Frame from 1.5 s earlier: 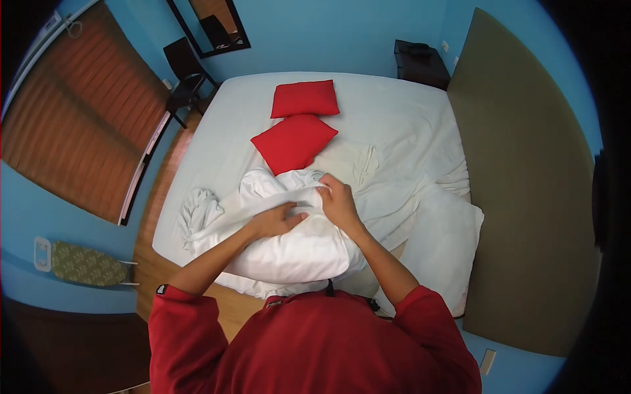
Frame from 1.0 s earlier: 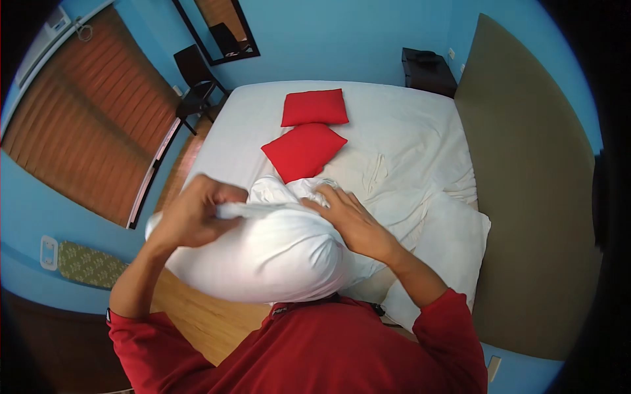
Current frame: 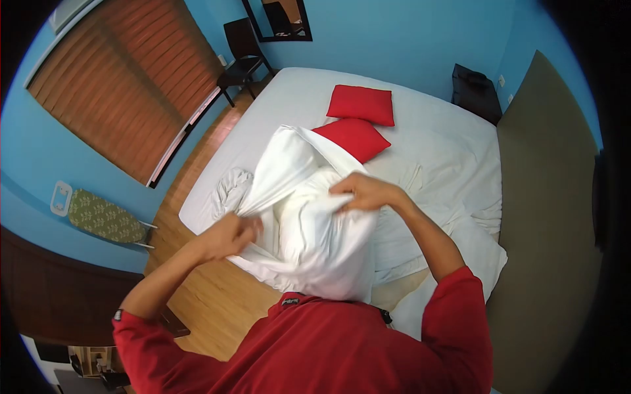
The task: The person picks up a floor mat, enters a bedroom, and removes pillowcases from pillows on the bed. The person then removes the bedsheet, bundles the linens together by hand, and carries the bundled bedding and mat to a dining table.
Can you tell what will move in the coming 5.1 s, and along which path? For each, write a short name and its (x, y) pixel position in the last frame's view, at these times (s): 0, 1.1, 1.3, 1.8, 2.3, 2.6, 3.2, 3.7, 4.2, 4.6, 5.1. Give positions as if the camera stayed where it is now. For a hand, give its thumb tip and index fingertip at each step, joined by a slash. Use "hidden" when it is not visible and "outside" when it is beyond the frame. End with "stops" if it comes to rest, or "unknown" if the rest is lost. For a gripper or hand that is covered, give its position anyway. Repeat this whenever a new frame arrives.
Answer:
white pillowcase: (306, 222) (350, 212) (360, 209) (336, 199) (361, 209) (340, 237) (338, 183) (329, 235) (365, 237) (297, 253) (286, 179)
large white pillow: (315, 222) (357, 210) (364, 209) (336, 204) (389, 201) (366, 230) (366, 153) (415, 202) (427, 225) (454, 257) (542, 297)
left hand: (257, 240)/(258, 234) (319, 231)/(320, 218) (343, 252)/(342, 241) (320, 154)/(314, 123) (333, 211)/(335, 191) (393, 240)/(394, 237) (274, 189)/(274, 183) (357, 238)/(357, 228) (385, 247)/(385, 246) (198, 222)/(201, 216) (359, 198)/(346, 195)
right hand: (337, 219)/(334, 210) (319, 277)/(326, 253) (347, 169)/(363, 160) (304, 300)/(343, 294) (484, 185)/(488, 189) (418, 209)/(442, 216) (328, 174)/(360, 150) (476, 225)/(466, 228) (456, 209)/(469, 217) (528, 191)/(533, 203) (553, 289)/(573, 270)

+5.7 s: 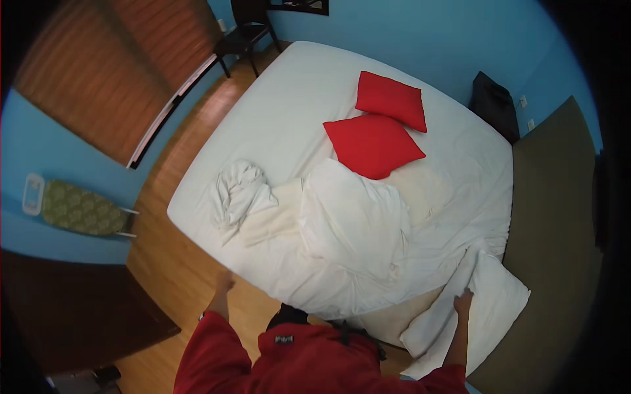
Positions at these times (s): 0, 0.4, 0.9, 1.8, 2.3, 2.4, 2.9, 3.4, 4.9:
red cushion cover: (374, 145) (374, 145) (374, 145) (325, 144) (330, 227) (329, 227) (357, 236) (368, 270) (399, 336)
small white cushion insert: hidden hidden hidden hidden hidden hidden hidden (387, 253) (475, 294)
folded cream towel: (422, 190) (422, 190) (495, 157) (472, 163) stops
left hand: (234, 274)/(233, 276) (196, 238)/(203, 248) (193, 237)/(194, 244) (224, 180)/(223, 173) (319, 251)/(326, 233) (325, 238)/(331, 219) (385, 266)/(386, 257) (397, 217)/(395, 208) (427, 389)/(426, 389)
right hand: (457, 295)/(466, 286) (408, 198)/(415, 199) (483, 132)/(490, 141) (351, 150)/(346, 144) (344, 262)/(343, 259) (334, 280)/(332, 277) (355, 270)/(359, 258) (392, 259)/(394, 252) (534, 265)/(530, 270)

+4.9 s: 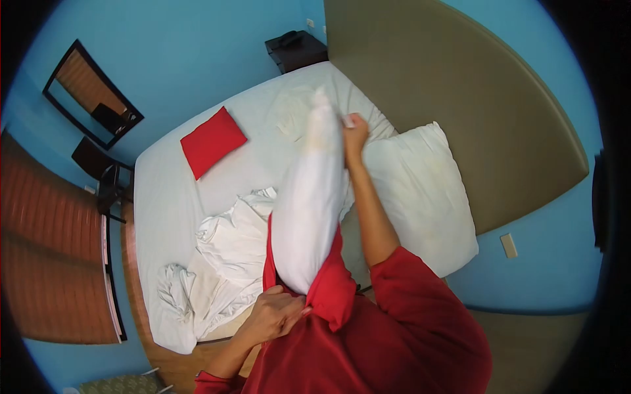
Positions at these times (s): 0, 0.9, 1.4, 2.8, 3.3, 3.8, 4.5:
red cushion cover: (320, 281) (216, 204) (255, 194) stops
small white cushion insert: (308, 197) (507, 189) (456, 191) stops
white fitted bedsheet: (246, 177) (246, 177) (246, 177) (113, 261) (126, 224) (115, 197) (126, 143)
crumpled white cloth: (176, 289) (176, 289) (176, 289) (176, 289) (152, 233) (135, 175) (204, 167)
left hand: (308, 309)/(302, 309) (219, 177)/(212, 180) (242, 333)/(239, 334) outside (110, 341)/(112, 343) (87, 252)/(88, 254) (99, 197)/(100, 199)
right hand: (337, 115)/(344, 121) (560, 132)/(560, 135) (465, 173)/(487, 171) (146, 335)/(149, 335) (93, 253)/(97, 249) (93, 210)/(95, 211) (131, 158)/(133, 158)

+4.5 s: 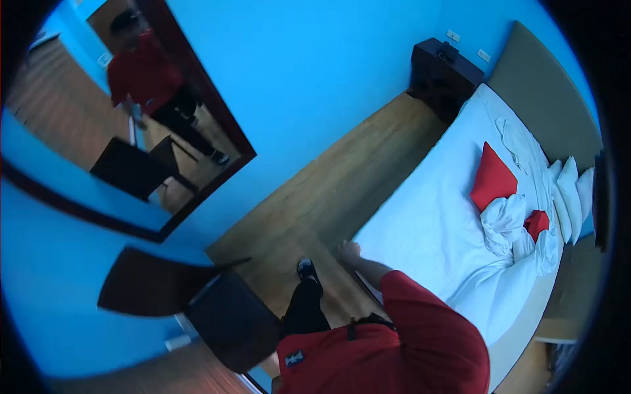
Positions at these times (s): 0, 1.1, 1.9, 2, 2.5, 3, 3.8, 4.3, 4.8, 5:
red cushion cover: (492, 179) (492, 179) (504, 176) (516, 152) (490, 134) (508, 135) (539, 92) (513, 76) (520, 59) (516, 63)
small white cushion insert: hidden hidden hidden hidden hidden hidden hidden (531, 63) (528, 51) (524, 50)
white fitted bedsheet: (454, 231) (482, 118) (537, 110) stops
left hand: (286, 368)/(289, 368) (297, 148)/(295, 153) (382, 73)/(381, 72) (401, 66)/(399, 64) (464, 86)/(463, 87) (500, 120)/(503, 116) (542, 76)/(548, 76) (535, 91)/(535, 92) (536, 59)/(542, 69) (532, 69)/(536, 79)
right hand: (345, 254)/(346, 251) (426, 223)/(429, 225) (500, 174)/(498, 176) (522, 149)/(521, 150) (499, 131)/(497, 131) (506, 121)/(510, 123) (539, 94)/(541, 98) (526, 62)/(530, 63) (524, 53)/(528, 53) (520, 53)/(524, 53)

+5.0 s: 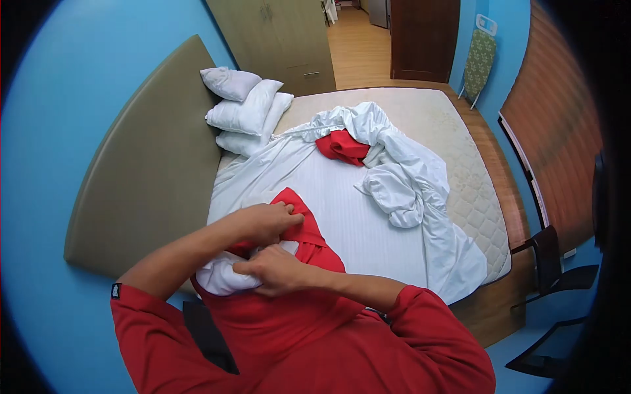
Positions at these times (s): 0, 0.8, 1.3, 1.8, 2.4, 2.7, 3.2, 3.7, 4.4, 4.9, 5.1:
red cushion cover: (281, 286) (284, 275) (295, 267) (354, 262) (265, 238) (366, 229) stops
small white cushion insert: (229, 273) (248, 266) (296, 194) (338, 214) (326, 219) (333, 264) (326, 260) (336, 259) (263, 179) (247, 190) (247, 190)
white fitted bedsheet: (345, 202) (345, 202) (345, 202) (345, 202) (345, 202) (263, 180) (270, 184) (313, 198) (383, 266) (386, 208) (391, 216)
left hand: (273, 239)/(298, 220) (262, 219)/(267, 211) (251, 222)/(257, 209) (331, 278)/(316, 282) (208, 216)/(211, 218) (214, 234)/(207, 228) (212, 232)/(210, 234) (226, 286)/(228, 283) (349, 283)/(351, 272) (317, 303)/(292, 293) (345, 297)/(327, 294)
right hand: (255, 285)/(248, 273) (263, 296)/(255, 285) (310, 194)/(312, 188) (338, 175)/(349, 174) (359, 229)/(370, 230) (360, 285)/(366, 288) (348, 281)/(351, 288) (379, 258)/(385, 259) (325, 171)/(325, 158) (455, 268)/(471, 260) (446, 275)/(456, 269)

